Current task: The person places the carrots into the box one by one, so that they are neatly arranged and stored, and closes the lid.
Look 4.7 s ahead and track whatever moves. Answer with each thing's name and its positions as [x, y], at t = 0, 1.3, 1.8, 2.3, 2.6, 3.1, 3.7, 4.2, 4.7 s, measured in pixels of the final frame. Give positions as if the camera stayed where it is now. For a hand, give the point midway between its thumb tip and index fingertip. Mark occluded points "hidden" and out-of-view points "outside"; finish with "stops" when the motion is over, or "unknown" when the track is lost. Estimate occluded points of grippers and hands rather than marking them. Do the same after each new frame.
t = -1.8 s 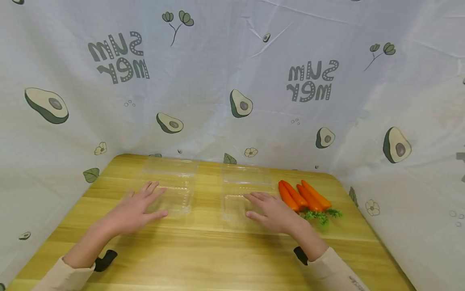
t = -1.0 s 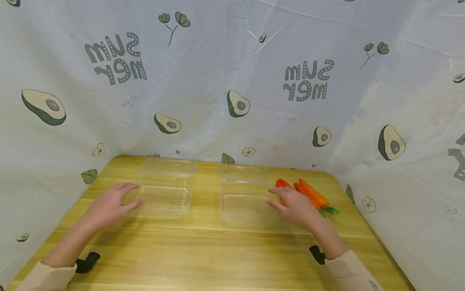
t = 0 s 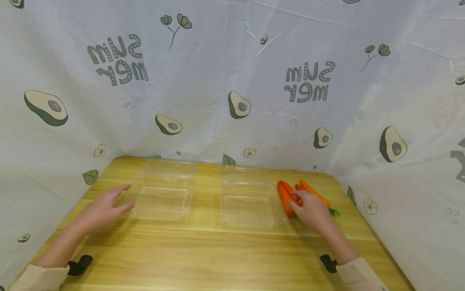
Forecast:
orange carrot with green leaves: [286, 200] [286, 200] [286, 200] [284, 196] [284, 196] [283, 197] [284, 197] [288, 192] [286, 185]
right hand: [299, 200] [300, 210] [301, 213] [298, 211] [301, 213] [298, 206] [300, 213] [302, 208] [303, 202]

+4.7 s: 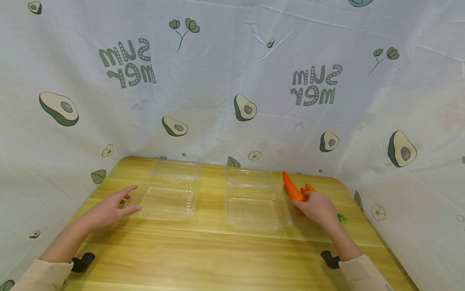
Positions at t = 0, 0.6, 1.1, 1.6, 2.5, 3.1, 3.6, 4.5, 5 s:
orange carrot with green leaves: [292, 188] [287, 182] [277, 177] [268, 174] [248, 167] [234, 166] [220, 166] [202, 169] [188, 173]
right hand: [308, 206] [301, 194] [292, 188] [283, 185] [266, 179] [250, 177] [238, 176] [219, 177] [206, 180]

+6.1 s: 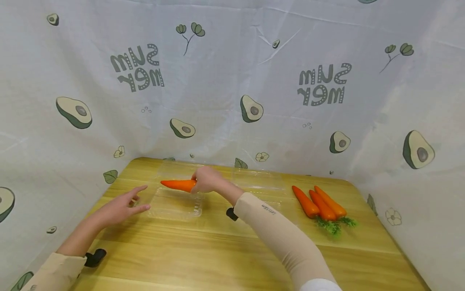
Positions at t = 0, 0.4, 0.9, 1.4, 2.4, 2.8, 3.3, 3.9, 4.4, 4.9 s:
right hand: [200, 191] [202, 194] [202, 193] [197, 195] [199, 190] [198, 190] [196, 192] [198, 188] [210, 182] [233, 182]

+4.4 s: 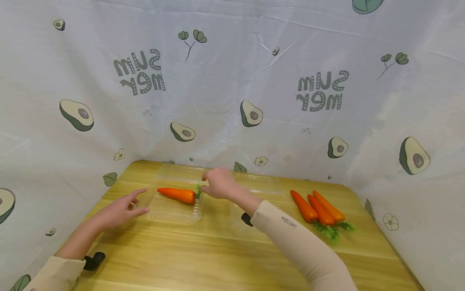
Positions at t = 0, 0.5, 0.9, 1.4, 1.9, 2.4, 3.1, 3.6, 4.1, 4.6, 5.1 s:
right hand: [209, 186] [232, 186] [255, 188] [276, 191] [290, 196] [301, 200] [310, 201] [315, 205] [318, 208] [319, 210] [320, 213]

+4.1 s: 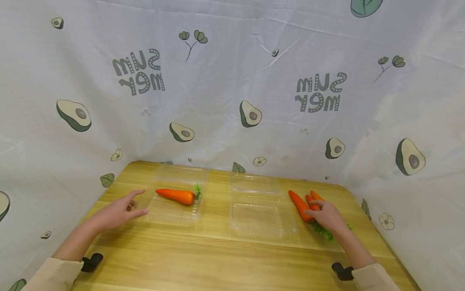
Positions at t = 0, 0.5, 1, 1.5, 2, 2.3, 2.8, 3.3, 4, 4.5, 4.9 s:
orange carrot with green leaves: [302, 207] [302, 207] [302, 207] [302, 207] [302, 208] [302, 208] [302, 207] [302, 209] [302, 207] [302, 202] [301, 197]
right hand: [316, 207] [318, 210] [319, 212] [320, 216] [319, 218] [318, 219] [318, 220] [318, 221] [320, 219] [319, 210] [318, 205]

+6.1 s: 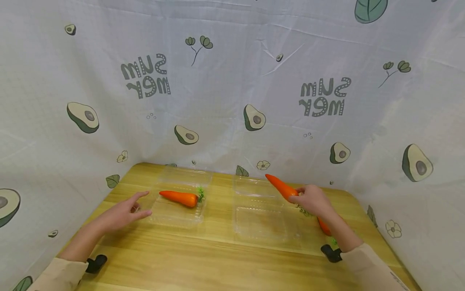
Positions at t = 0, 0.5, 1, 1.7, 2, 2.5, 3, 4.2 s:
orange carrot with green leaves: [283, 189] [274, 187] [265, 185] [249, 183] [243, 183] [232, 183] [221, 183] [196, 191]
right hand: [302, 199] [292, 196] [284, 194] [269, 192] [262, 193] [250, 192] [240, 191] [216, 197]

